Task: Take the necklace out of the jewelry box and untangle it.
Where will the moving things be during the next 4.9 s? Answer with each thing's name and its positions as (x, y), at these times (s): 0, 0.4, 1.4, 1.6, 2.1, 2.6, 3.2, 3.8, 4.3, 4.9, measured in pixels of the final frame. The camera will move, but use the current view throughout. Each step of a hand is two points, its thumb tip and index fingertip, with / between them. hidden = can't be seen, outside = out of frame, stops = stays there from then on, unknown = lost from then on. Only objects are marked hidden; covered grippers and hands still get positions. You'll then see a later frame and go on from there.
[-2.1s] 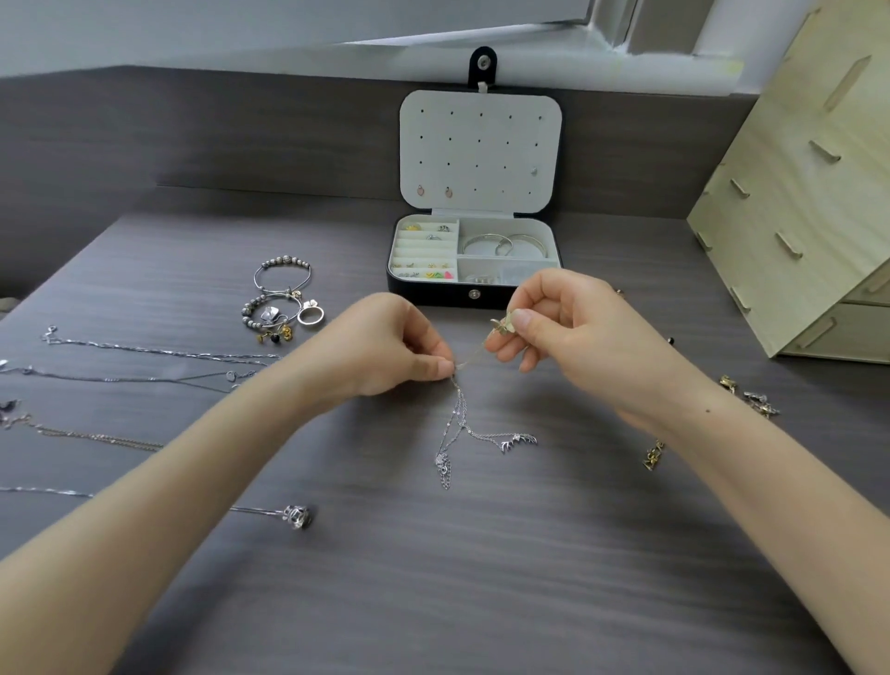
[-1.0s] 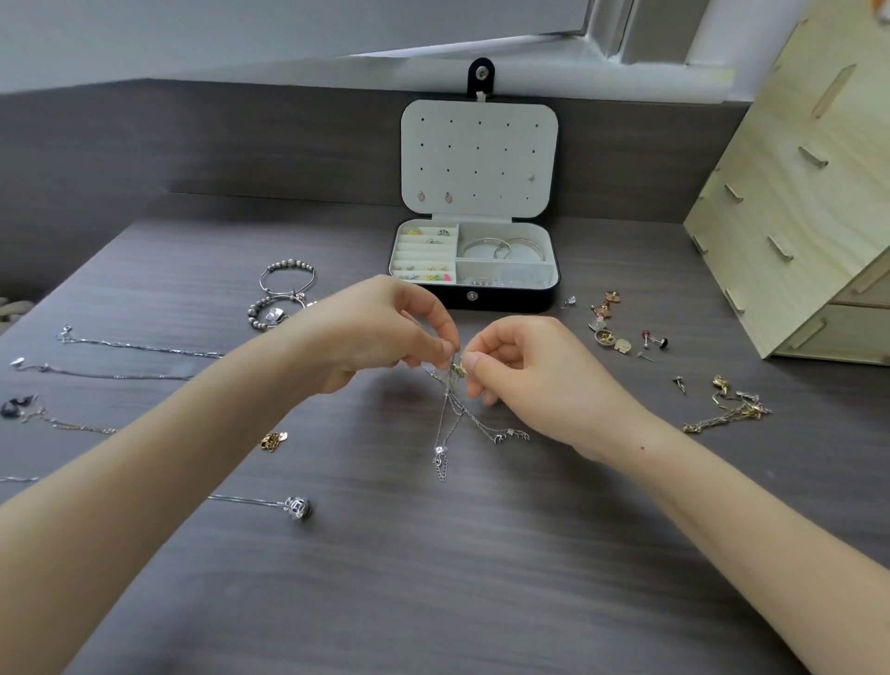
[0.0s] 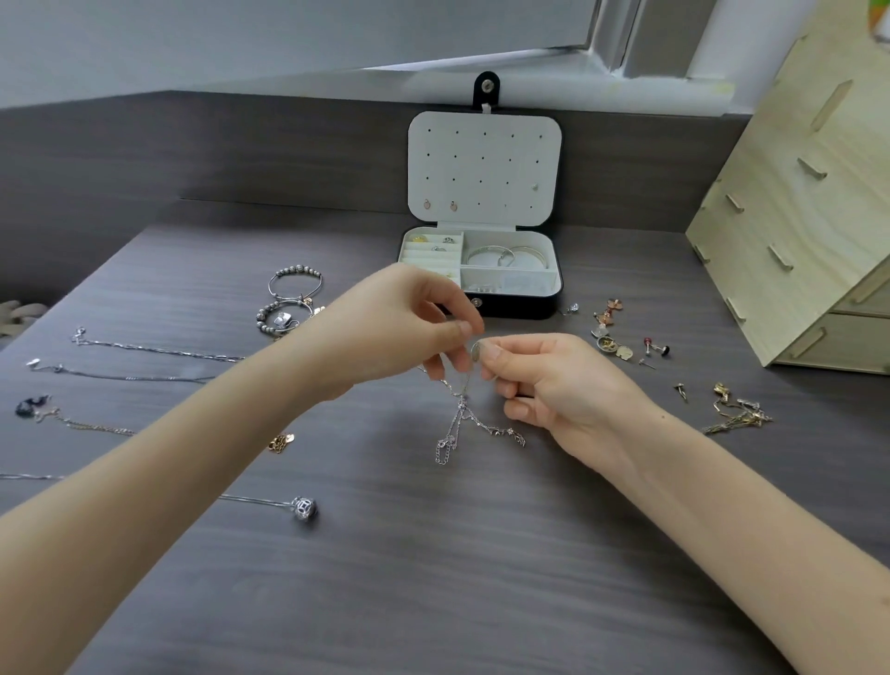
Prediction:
pale gold necklace with fishtail pendant: (467, 362) (461, 357) (274, 253) (200, 356) (89, 447) (138, 452) (110, 448) stops
silver necklace with curved pendant: (466, 416) (466, 416) (466, 416) (466, 416) (466, 416) (463, 417) (460, 417) (504, 393) (521, 306) (479, 235)
left hand: (469, 329)/(480, 340) (469, 334)/(457, 346) (274, 188)/(277, 180) (191, 273)/(170, 276) (73, 385)/(61, 385) (90, 371)/(77, 377) (434, 415)/(417, 424) (482, 403)/(482, 384) (513, 266)/(523, 272) (416, 338)/(404, 342)
right hand: (470, 352)/(466, 360) (480, 352)/(465, 354) (392, 322)/(391, 338) (358, 366)/(361, 383) (286, 399)/(289, 404) (311, 393)/(326, 393) (480, 430)/(499, 428) (519, 293)/(518, 312) (515, 139)/(516, 161) outside

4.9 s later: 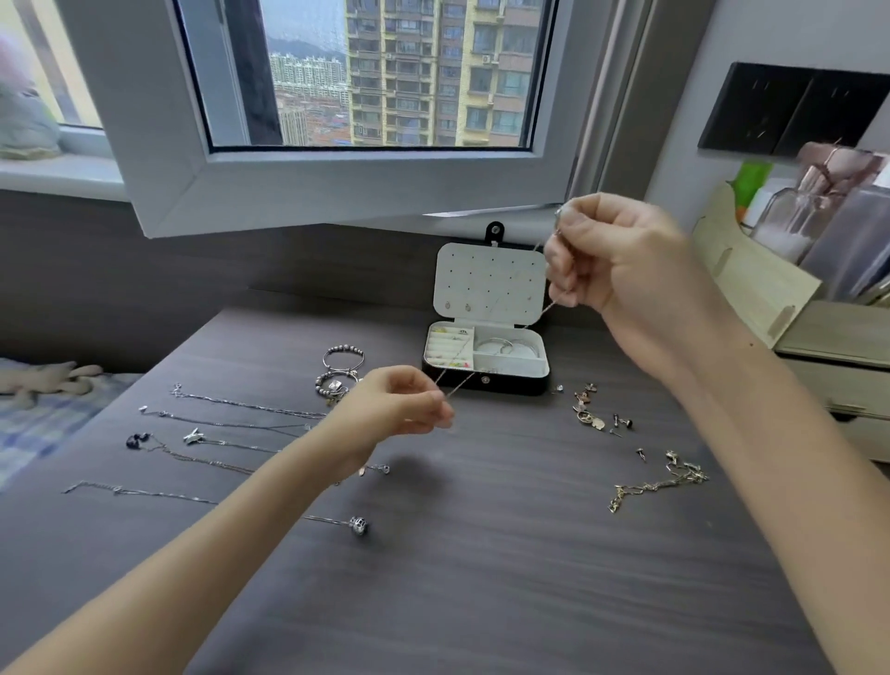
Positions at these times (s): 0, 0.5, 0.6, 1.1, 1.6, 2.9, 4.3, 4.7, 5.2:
silver necklace with curved pendant: (501, 334) (378, 392) (363, 388) (340, 388) (335, 384) (429, 503) (422, 462) (261, 479) (224, 498)
left hand: (448, 400)/(440, 401) (293, 364)/(281, 377) (272, 356)/(258, 372) (251, 330)/(250, 332) (242, 358)/(249, 357) (423, 472)/(425, 424) (426, 407)/(416, 420) (167, 453)/(163, 474) (100, 513)/(87, 490)
right hand: (549, 216)/(558, 231) (470, 374)/(458, 373) (456, 389)/(446, 390) (415, 396)/(407, 398) (421, 385)/(410, 386) (440, 474)/(443, 482) (418, 406)/(389, 419) (337, 516)/(327, 533) (316, 586)/(318, 583)

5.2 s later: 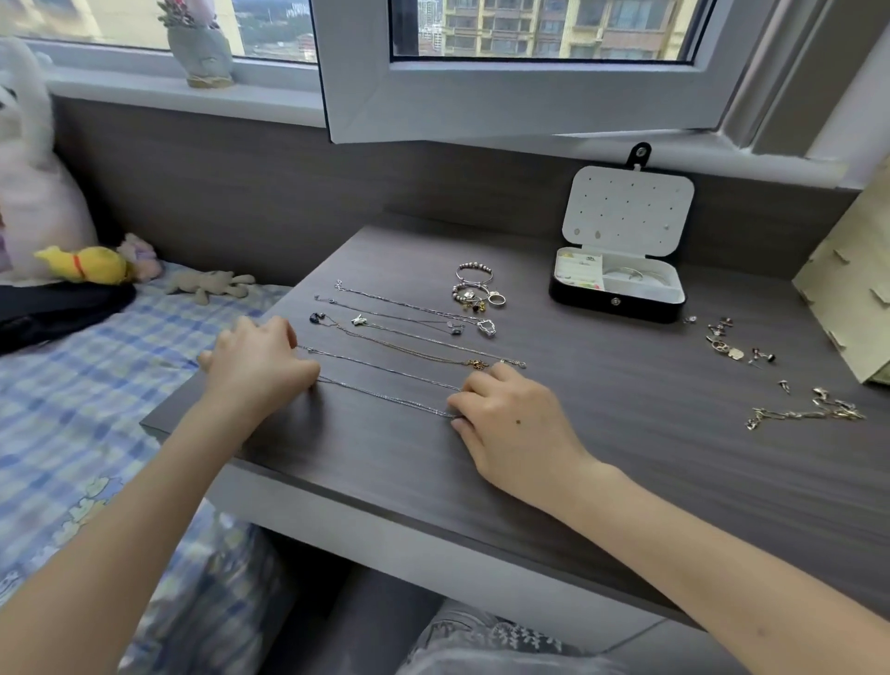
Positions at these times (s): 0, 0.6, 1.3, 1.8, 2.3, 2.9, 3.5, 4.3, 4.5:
silver necklace with curved pendant: (384, 370) (386, 416) stops
gold link necklace with gold pendant: (807, 413) (786, 409) (760, 404) (705, 405) (716, 409) (692, 399) (698, 403) (681, 401) (687, 406)
thin silver chain with small bead charm: hidden hidden hidden (738, 410) (713, 420) (704, 412) (702, 393) (688, 378) (685, 377)
left hand: (302, 362)/(290, 346) (634, 373)/(658, 374) (585, 335)/(631, 339) (647, 399)/(669, 409) (653, 404)/(676, 409) (645, 411)/(696, 413) (631, 403)/(676, 426) (625, 388)/(636, 399) (625, 384)/(636, 403)
right hand: (466, 443)/(470, 439) (743, 414)/(741, 402) (610, 392)/(620, 398) (730, 394)/(734, 390) (727, 411)/(728, 408) (711, 419)/(707, 423) (716, 368)/(722, 385) (699, 409)/(717, 413) (713, 424)/(736, 428)

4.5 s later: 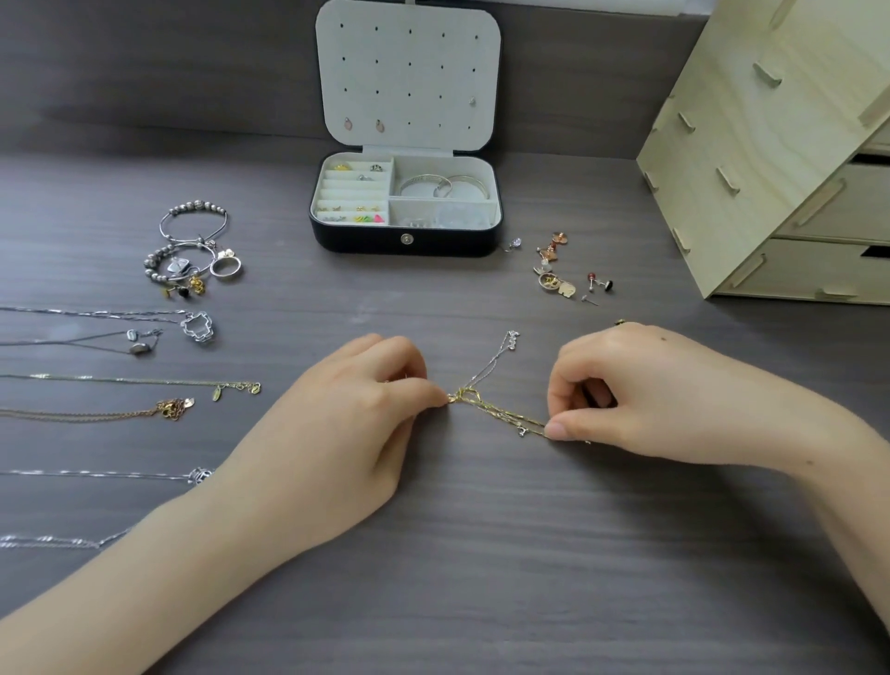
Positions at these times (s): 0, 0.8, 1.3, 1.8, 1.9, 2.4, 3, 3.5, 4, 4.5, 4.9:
gold link necklace with gold pendant: (494, 411) (489, 424) (481, 421) (480, 409) (480, 407) (476, 405) (482, 402) (477, 399) (475, 392) (468, 384) (468, 381)
thin silver chain with small bead charm: (492, 362) (430, 417) (434, 405) (452, 389) (455, 385) (456, 389) (467, 383) (467, 378) (467, 373) stops
left hand: (401, 401)/(436, 407) (345, 429)/(433, 431) (341, 426)/(437, 437) (347, 431)/(444, 431) (347, 430)/(443, 433) (334, 420)/(426, 419) (357, 405)/(448, 408) (355, 402)/(435, 407) (393, 395)/(433, 398) (444, 354)/(427, 364) (431, 355)/(417, 368)
right hand: (531, 426)/(560, 424) (420, 404)/(445, 395) (429, 389)/(453, 384) (456, 357)/(457, 366) (459, 350)/(460, 361) (446, 371)/(451, 367) (451, 340)/(455, 354) (429, 356)/(436, 357) (431, 320)/(433, 335) (446, 332)/(420, 318) (456, 342)/(428, 326)

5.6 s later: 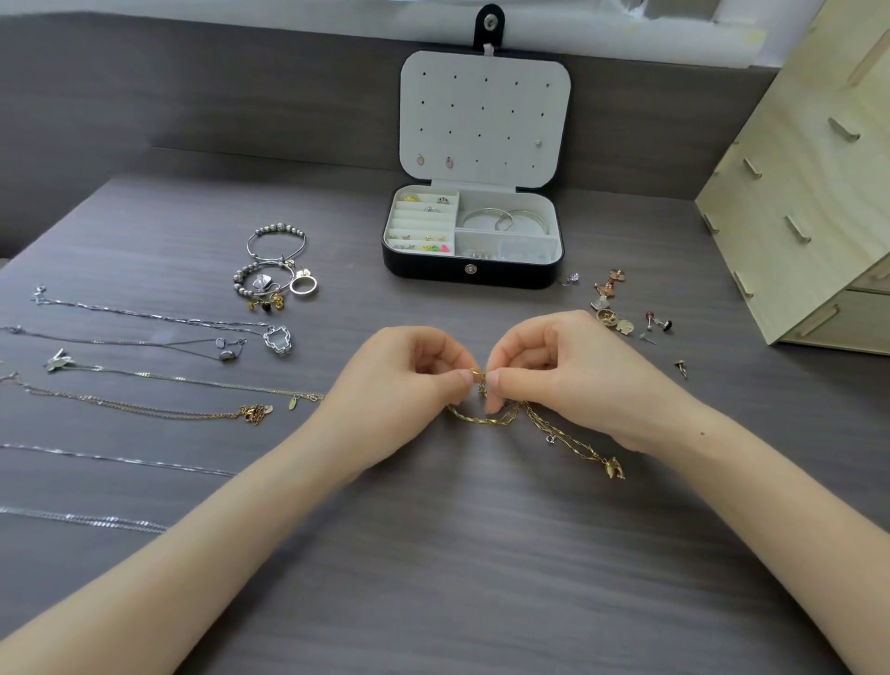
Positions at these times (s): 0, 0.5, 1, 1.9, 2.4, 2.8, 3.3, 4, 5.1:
gold link necklace with gold pendant: (523, 412) (522, 412) (510, 410) (510, 405) (516, 407) (516, 396) (487, 422) (467, 430) (466, 426)
thin silver chain with small bead charm: (535, 398) (535, 398) (535, 398) (535, 398) (535, 398) (522, 418) (502, 401) (509, 420) (508, 413)
left hand: (483, 372)/(483, 381) (474, 348)/(471, 362) (457, 299)/(452, 326) (423, 341)/(441, 338) (463, 425)/(526, 426) (438, 439)/(529, 439) (389, 426)/(480, 434) (374, 430)/(487, 442) (363, 432)/(485, 438)
right hand: (484, 385)/(483, 390) (500, 377)/(492, 392) (503, 378)/(493, 383) (523, 359)/(528, 355) (535, 447)/(558, 427) (567, 384)/(575, 398) (493, 441)/(506, 456) (534, 460)/(558, 464) (520, 401)/(531, 405)

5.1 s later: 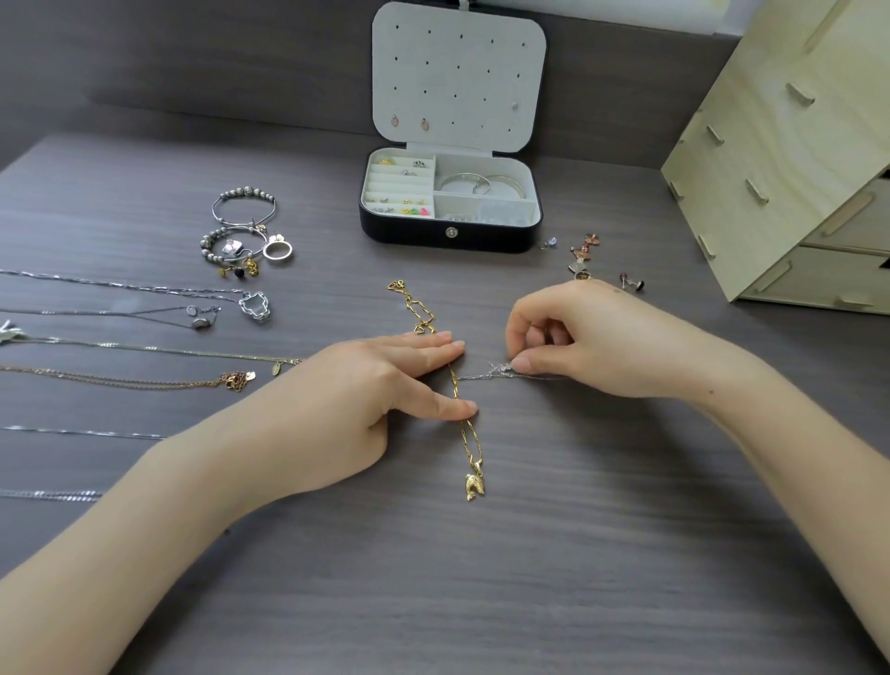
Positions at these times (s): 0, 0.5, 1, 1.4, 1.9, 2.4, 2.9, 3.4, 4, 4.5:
thin silver chain with small bead charm: (495, 372) (494, 396) (492, 354) (486, 363) (499, 372) (464, 376) (474, 380) (522, 374) stops
left hand: (352, 395)/(474, 397) (352, 393)/(475, 397) (349, 395)/(472, 401) (347, 396)/(471, 399) (355, 394)/(477, 400) (350, 394)/(485, 381) (354, 393)/(482, 385) (351, 392)/(490, 381) (350, 373)/(453, 385) (379, 378)/(460, 374)
right hand: (506, 360)/(517, 362) (514, 421)/(540, 423) (500, 312)/(513, 324) (513, 358)/(525, 345) (544, 354)/(560, 364) (448, 364)/(454, 364) (469, 367)/(478, 370) (439, 374)/(458, 367) (452, 365)/(470, 354) (452, 365)/(473, 358)

